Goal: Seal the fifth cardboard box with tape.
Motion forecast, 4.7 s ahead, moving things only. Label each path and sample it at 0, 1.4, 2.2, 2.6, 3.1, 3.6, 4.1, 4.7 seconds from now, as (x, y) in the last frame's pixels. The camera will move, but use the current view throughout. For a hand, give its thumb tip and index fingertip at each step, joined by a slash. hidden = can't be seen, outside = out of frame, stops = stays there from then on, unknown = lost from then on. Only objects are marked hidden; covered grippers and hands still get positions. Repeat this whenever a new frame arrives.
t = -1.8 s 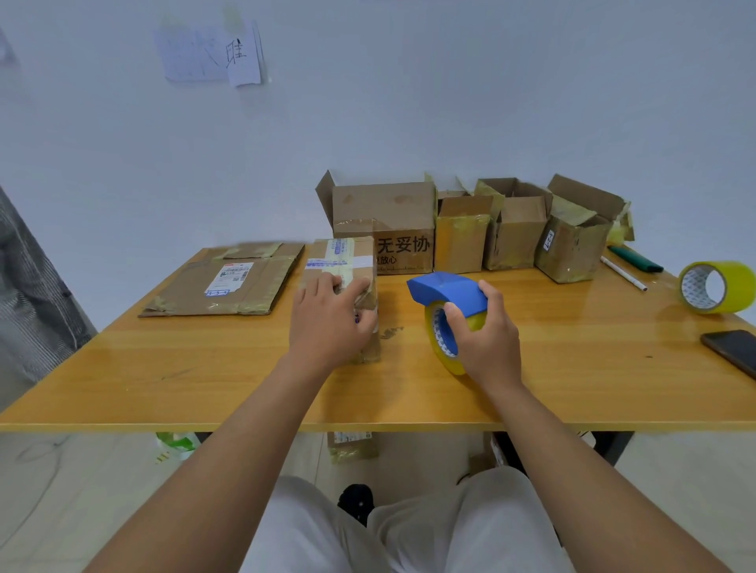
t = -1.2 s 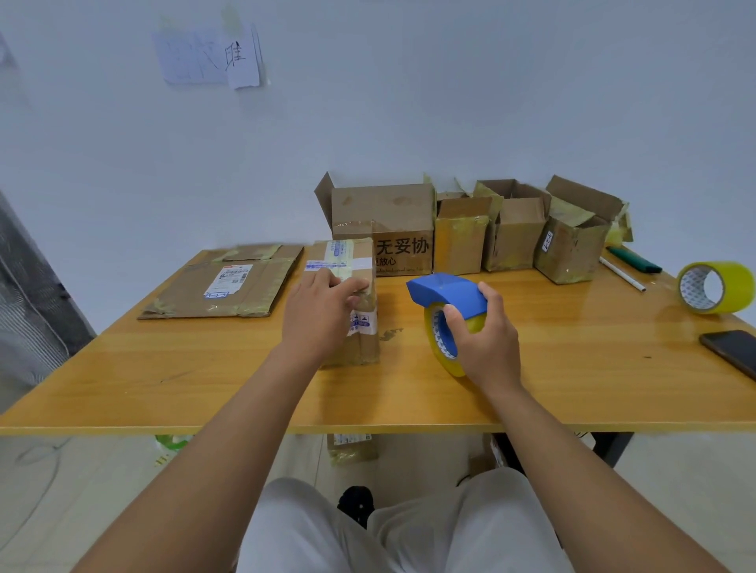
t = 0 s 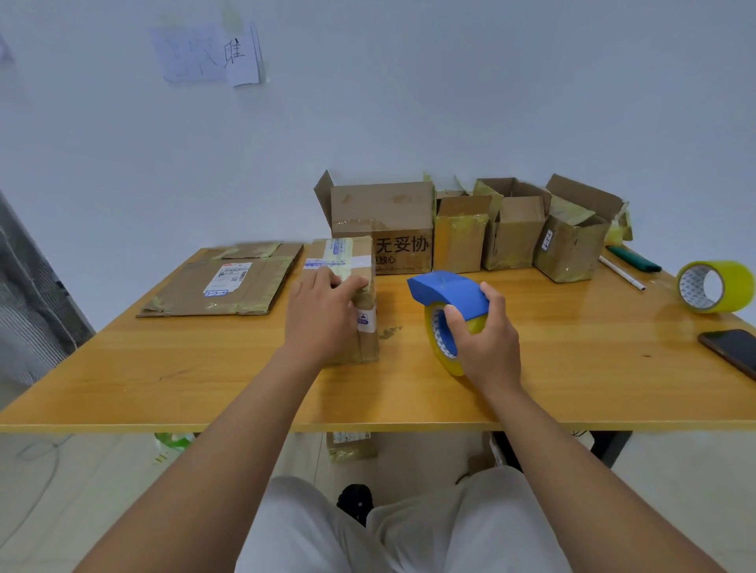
small cardboard box with white and blue tape: (340, 295) (343, 297) (340, 298) (338, 302) (304, 308) stops
left hand: (348, 301)/(359, 278) (356, 295)/(346, 278) (313, 306)/(323, 276) (345, 308)/(343, 278) (361, 302)/(342, 290) (344, 297)/(346, 276) (355, 303)/(346, 278) (358, 302)/(341, 289)

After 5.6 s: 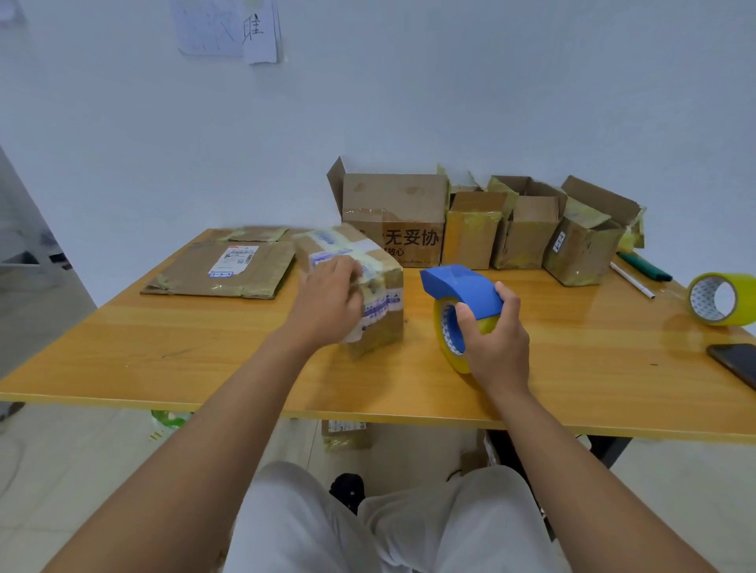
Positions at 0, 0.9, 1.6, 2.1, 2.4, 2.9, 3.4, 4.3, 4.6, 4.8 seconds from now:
small cardboard box with white and blue tape: (351, 288) (367, 294) (357, 283) (340, 289) (338, 288) (356, 286) (351, 286) (335, 295) (335, 279) (320, 287)
left hand: (354, 289)/(357, 277) (363, 276)/(364, 276) (331, 285)/(318, 240) (332, 296)/(355, 272) (411, 274)/(358, 251) (357, 284)/(357, 284) (373, 291)/(368, 248) (344, 318)/(345, 268) (329, 290)/(312, 268) (313, 303)/(289, 285)
right hand: (463, 305)/(497, 285) (463, 303)/(495, 285) (463, 304)/(496, 285) (479, 295)/(511, 286) (470, 299)/(505, 286) (466, 298)/(501, 284) (461, 298)/(496, 283) stops

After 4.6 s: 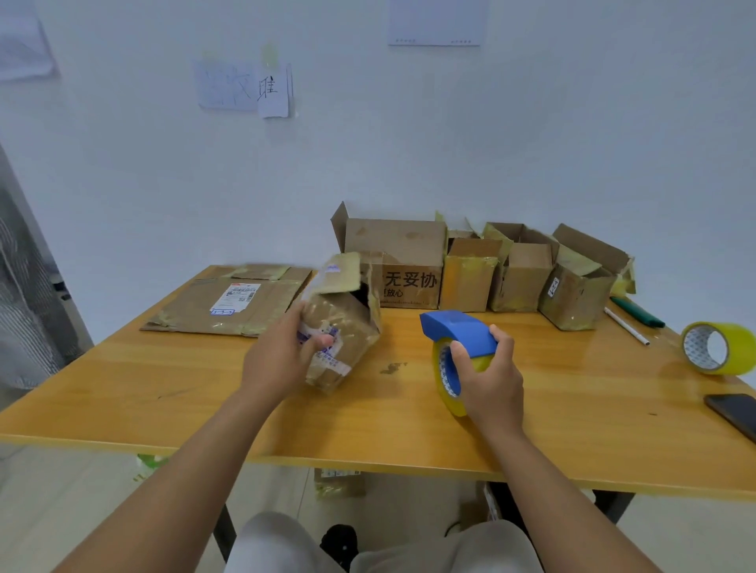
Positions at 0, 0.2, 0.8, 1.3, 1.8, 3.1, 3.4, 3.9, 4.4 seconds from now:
small cardboard box with white and blue tape: (337, 323) (322, 330) (314, 325) (300, 315) (298, 314) (308, 279) (319, 261) stops
blue tape dispenser with yellow roll: (461, 360) (459, 360) (460, 360) (433, 348) (427, 344) (406, 322) stops
left hand: (330, 333)/(315, 311) (314, 346)/(291, 327) (349, 340)/(325, 311) (328, 340)/(293, 302) (331, 328)/(303, 303) (334, 298)/(305, 265) (340, 285)/(313, 254) (322, 294)/(301, 258) (274, 321)/(256, 333)
right hand: (456, 342)/(491, 327) (456, 342)/(491, 327) (457, 343)/(491, 326) (432, 331)/(462, 315) (427, 326)/(455, 311) (407, 305)/(433, 292) (403, 300)/(428, 288) (404, 302)/(431, 289) (401, 303)/(433, 293)

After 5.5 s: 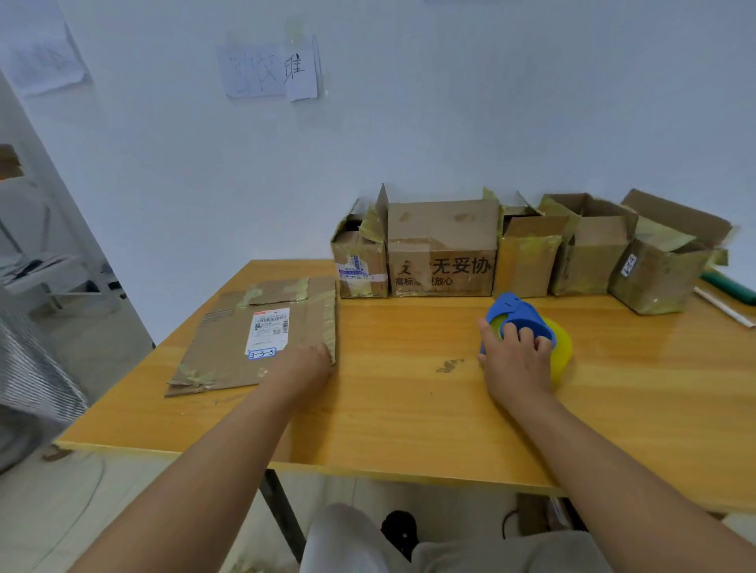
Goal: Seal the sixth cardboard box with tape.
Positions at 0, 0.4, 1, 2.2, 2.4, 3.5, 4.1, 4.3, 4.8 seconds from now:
blue tape dispenser with yellow roll: (528, 340) (547, 369) stops
larger cardboard box with white shipping label: (262, 333) (246, 350) (311, 320) (384, 330) (392, 327) (393, 328) (364, 317) (359, 315) (387, 327)
left hand: (325, 361)/(316, 355) (271, 374)/(273, 373) (169, 281)/(206, 265) (320, 287)/(264, 244) (329, 290)/(284, 242) (319, 302)/(283, 254) (282, 306)/(249, 268) (285, 309)/(252, 269) (307, 296)/(255, 239)
right hand: (478, 349)/(484, 311) (419, 348)/(423, 309) (345, 293)/(403, 257) (438, 294)/(482, 279) (438, 305)/(493, 263) (465, 302)/(470, 305) (425, 269)/(442, 264) (418, 264)/(436, 262) (466, 288)/(460, 266)

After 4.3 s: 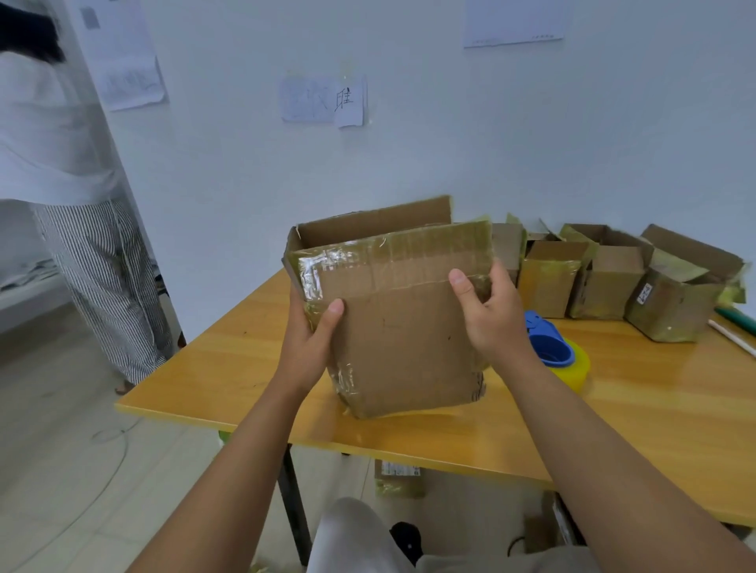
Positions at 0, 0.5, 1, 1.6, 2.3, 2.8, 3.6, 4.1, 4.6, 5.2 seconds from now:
larger cardboard box with white shipping label: (396, 311) (421, 321) (419, 322) (418, 329) (411, 298) (396, 340) (382, 319) (395, 341) stops
left hand: (338, 297)/(310, 264) (362, 285)/(319, 237) (352, 278)/(360, 276) (363, 282)/(317, 218) (347, 266)/(345, 252) (348, 354)/(337, 338) (357, 391)/(317, 360) (330, 337)/(326, 357) (314, 289)/(331, 306) (342, 299)/(342, 306)
right hand: (453, 267)/(466, 270) (493, 292)/(488, 274) (489, 287)/(488, 267) (493, 287)/(514, 254) (476, 290)/(503, 239) (453, 329)/(469, 323) (431, 374)/(448, 348) (453, 320)/(467, 296) (457, 317)/(456, 291) (437, 326)/(438, 322)

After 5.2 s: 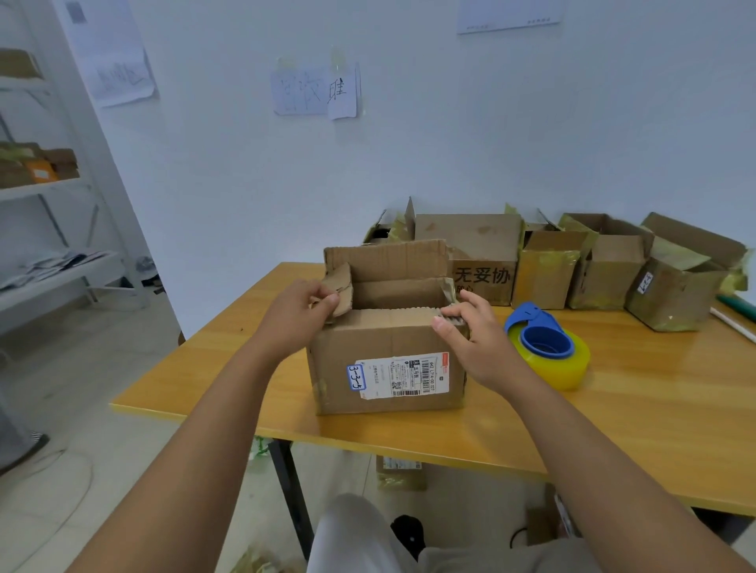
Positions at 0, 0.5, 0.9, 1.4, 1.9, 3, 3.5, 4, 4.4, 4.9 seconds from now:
larger cardboard box with white shipping label: (387, 338) (385, 337) (385, 337) (383, 343) (384, 342) (377, 325) (369, 324) (356, 314) (334, 319) (349, 338)
left hand: (336, 294)/(337, 301) (348, 301)/(343, 250) (355, 292)/(332, 250) (357, 305)/(347, 274) (355, 355)/(340, 289) (363, 345)/(335, 311) (343, 336)/(313, 312) (344, 326)/(301, 267) (325, 328)/(314, 276) (320, 315)/(307, 266)
right hand: (433, 319)/(435, 315) (433, 319)/(435, 315) (434, 320)/(436, 316) (432, 322)/(435, 312) (427, 341)/(456, 325) (408, 364)/(435, 319) (390, 362)/(427, 313) (381, 332)/(384, 282) (337, 357)/(354, 299) (388, 342)/(374, 302)

